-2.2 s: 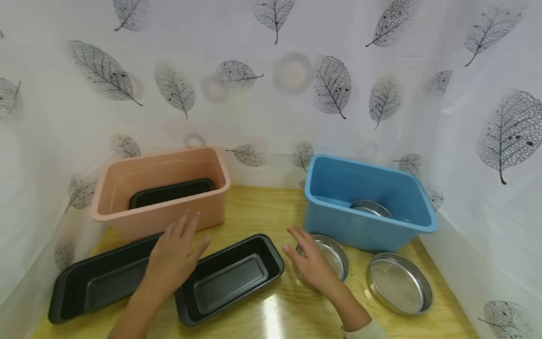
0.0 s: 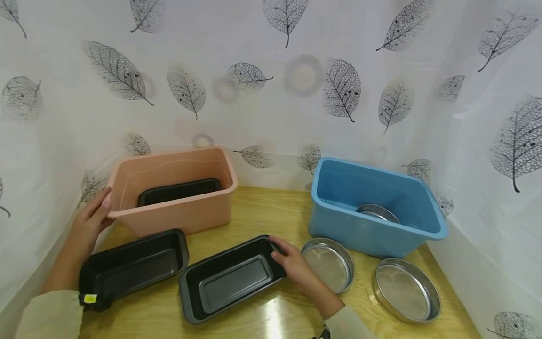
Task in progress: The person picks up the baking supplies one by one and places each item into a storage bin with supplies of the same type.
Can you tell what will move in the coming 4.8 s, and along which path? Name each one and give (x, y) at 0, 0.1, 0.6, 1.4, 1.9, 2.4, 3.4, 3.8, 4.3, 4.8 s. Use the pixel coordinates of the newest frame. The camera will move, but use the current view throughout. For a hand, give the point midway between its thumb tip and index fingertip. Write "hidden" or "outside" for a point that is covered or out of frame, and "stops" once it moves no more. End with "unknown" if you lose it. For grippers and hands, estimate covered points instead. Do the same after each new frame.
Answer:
black loaf pan: (234, 279) (234, 279) (234, 279) (237, 276) (243, 263) (245, 239) (221, 192) (207, 176) (192, 168) (184, 176)
right hand: (269, 246) (269, 245) (271, 244) (276, 243) (284, 236) (291, 217) (267, 168) (253, 153) (235, 150) (220, 154)

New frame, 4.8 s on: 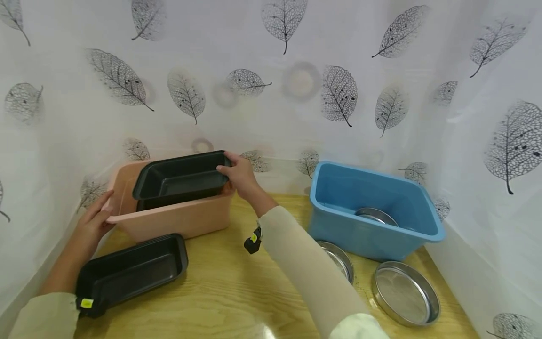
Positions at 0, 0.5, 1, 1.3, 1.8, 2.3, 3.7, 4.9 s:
black loaf pan: (184, 180) (177, 185) (182, 187) (180, 187) (179, 188) (178, 187) (176, 193) (176, 193)
right hand: (220, 158) (207, 161) (200, 166) (198, 169) (202, 169) (201, 168) (208, 168) (188, 237)

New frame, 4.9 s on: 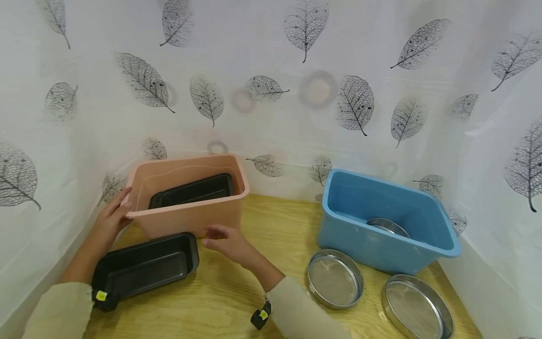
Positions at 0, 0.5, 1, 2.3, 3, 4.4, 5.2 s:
black loaf pan: (144, 268) (144, 268) (144, 268) (151, 268) (172, 263) (193, 227) (200, 184)
right hand: (202, 236) (193, 244) (186, 246) (192, 243) (212, 235) (239, 199) (243, 166)

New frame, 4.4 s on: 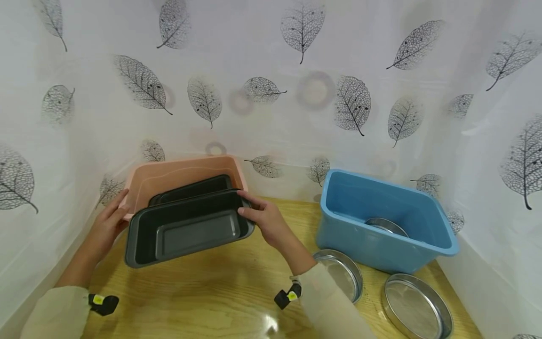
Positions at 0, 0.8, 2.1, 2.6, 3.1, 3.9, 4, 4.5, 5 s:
black loaf pan: (191, 229) (198, 185) stops
right hand: (237, 200) (241, 167) (223, 163) (218, 168) (216, 172) (227, 168) (228, 168) (243, 171) (284, 176)

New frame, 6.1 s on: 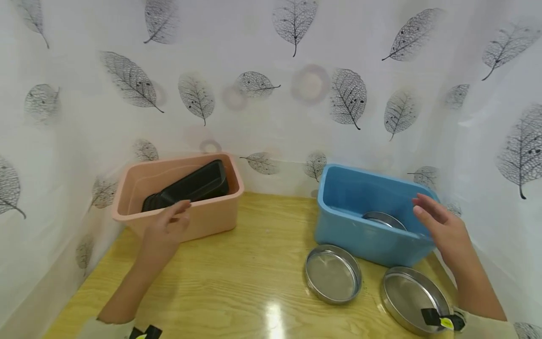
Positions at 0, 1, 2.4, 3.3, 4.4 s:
round metal sieve: (333, 274) (333, 274) (334, 274) (330, 274) (337, 263)
left hand: (188, 207) (293, 241) (317, 259) (313, 257) (316, 248)
right hand: (417, 203) (452, 226) stops

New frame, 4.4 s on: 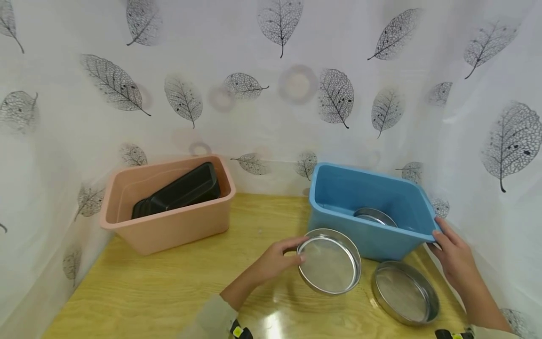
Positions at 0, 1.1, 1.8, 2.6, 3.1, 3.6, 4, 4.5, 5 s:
round metal sieve: (329, 262) (346, 222) (359, 197) (362, 192) (375, 201) (373, 208) (368, 208) (378, 216) (378, 216)
left hand: (308, 247) (319, 206) (334, 181) (348, 175) (366, 184) (368, 196) (363, 198) (370, 191) (378, 192)

